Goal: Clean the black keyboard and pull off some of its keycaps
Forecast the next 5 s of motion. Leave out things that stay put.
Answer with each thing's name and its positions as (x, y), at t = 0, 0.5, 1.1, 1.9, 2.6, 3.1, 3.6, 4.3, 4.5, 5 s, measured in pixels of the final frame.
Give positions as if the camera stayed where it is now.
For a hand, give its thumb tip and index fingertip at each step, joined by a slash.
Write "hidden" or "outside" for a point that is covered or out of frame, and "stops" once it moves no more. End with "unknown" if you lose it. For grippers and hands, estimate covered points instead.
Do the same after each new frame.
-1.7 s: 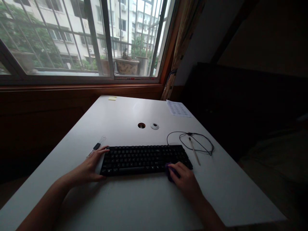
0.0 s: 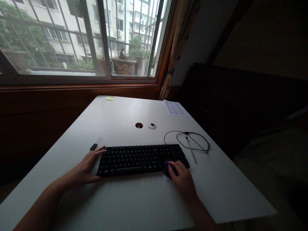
purple cleaning gel: (169, 168) (144, 161) (121, 158) (156, 157) (111, 156) (133, 153) (160, 152) (126, 145) (116, 144) (118, 148)
right hand: (170, 166)/(168, 164) (146, 162)/(143, 158) (119, 159)/(118, 160) (159, 156)/(151, 158) (113, 158)/(109, 158) (138, 155)/(131, 156) (165, 155)/(157, 155) (129, 147)/(123, 147) (118, 147)/(113, 147) (124, 148)/(117, 151)

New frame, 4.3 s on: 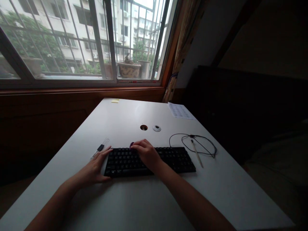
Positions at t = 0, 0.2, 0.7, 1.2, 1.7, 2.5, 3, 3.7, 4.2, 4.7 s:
purple cleaning gel: (132, 146) (122, 145) (124, 150) (141, 149) (164, 148) (148, 147) (123, 148) (131, 149) (167, 148) (171, 147)
right hand: (135, 149)/(129, 149) (124, 148)/(120, 149) (129, 150)/(123, 152) (147, 150)/(140, 151) (171, 150)/(163, 150) (152, 148)/(146, 148) (126, 149)/(120, 151) (137, 149)/(130, 151) (177, 151)/(168, 150) (178, 148)/(171, 146)

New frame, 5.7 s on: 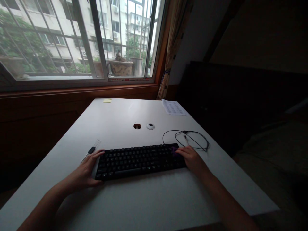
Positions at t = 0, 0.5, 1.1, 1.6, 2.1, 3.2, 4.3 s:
purple cleaning gel: (175, 151) (170, 146) (180, 151) (173, 149) (179, 150) (170, 155) (113, 163)
right hand: (184, 154)/(174, 152) (178, 149)/(170, 146) (189, 153)/(178, 151) (181, 154)/(173, 151) (188, 153)/(178, 151) (171, 157)/(168, 156) (115, 170)/(113, 171)

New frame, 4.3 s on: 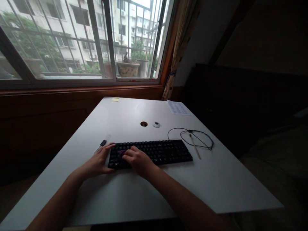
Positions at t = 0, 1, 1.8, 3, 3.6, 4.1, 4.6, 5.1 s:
purple cleaning gel: (123, 155) (153, 155) (180, 160) (212, 161) (194, 138) (169, 132) (165, 137) (165, 137)
left hand: (112, 168)/(115, 145) (113, 168)/(115, 146) (112, 168)/(115, 146) (112, 167)/(115, 146) (112, 168)/(115, 147) (113, 168)/(115, 147) (112, 164)/(114, 146) (99, 147)/(96, 145)
right hand: (126, 161)/(124, 162) (158, 156)/(150, 153) (188, 163)/(178, 161) (218, 163)/(209, 156) (197, 138)/(193, 133) (171, 132)/(167, 127) (195, 143)/(193, 139) (193, 147)/(190, 143)

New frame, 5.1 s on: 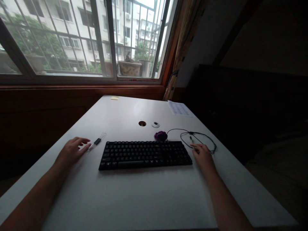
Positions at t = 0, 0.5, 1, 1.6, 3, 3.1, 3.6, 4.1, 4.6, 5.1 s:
purple cleaning gel: (161, 136) (161, 136) (161, 136) (161, 136) (161, 136) (161, 136) (161, 136) (161, 136) (165, 135) (187, 138)
wire keycap puller: (97, 141) (98, 142) (99, 142) (99, 139) (101, 134) (101, 135) (104, 137) (107, 130) (111, 125) (111, 126)
small wooden-handled brush: (194, 146) (193, 147) (190, 148) (191, 152) (193, 158) stops
left hand: (92, 144)/(90, 143) (92, 147)/(91, 148) (93, 147)/(92, 147) (93, 143)/(92, 144) (95, 141)/(94, 142) (95, 141)/(95, 142) (98, 143)/(97, 144) (102, 135)/(101, 136) (108, 129)/(107, 130) (107, 131)/(107, 132)
right hand: (194, 150)/(190, 145) (192, 152)/(189, 145) (189, 148)/(187, 145) (192, 146)/(189, 143) (150, 139)/(148, 141) (146, 142)/(144, 143) (144, 145)/(145, 145) (150, 140)/(149, 142) (167, 138)/(164, 135) (189, 136)/(188, 137)

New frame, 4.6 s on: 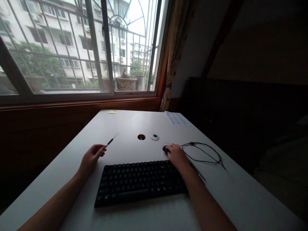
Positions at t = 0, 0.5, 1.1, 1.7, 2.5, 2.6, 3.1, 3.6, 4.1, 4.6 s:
purple cleaning gel: (166, 150) (189, 151) (193, 158) stops
wire keycap puller: (110, 142) (110, 143) (123, 155) (127, 167) (148, 151) (148, 150) (114, 150) (115, 153) (113, 157) (112, 160)
left hand: (106, 147)/(105, 147) (105, 149)/(105, 150) (113, 161)/(115, 161) (117, 173)/(124, 169) (105, 168)/(106, 167) stops
right hand: (169, 151)/(165, 149) (191, 148)/(190, 149) (143, 162)/(138, 149) (135, 169)/(131, 168) (147, 151)/(144, 157) (146, 151)/(143, 156) (110, 153)/(110, 155) (110, 155)/(111, 159) (107, 159)/(109, 162) (106, 160)/(110, 165)

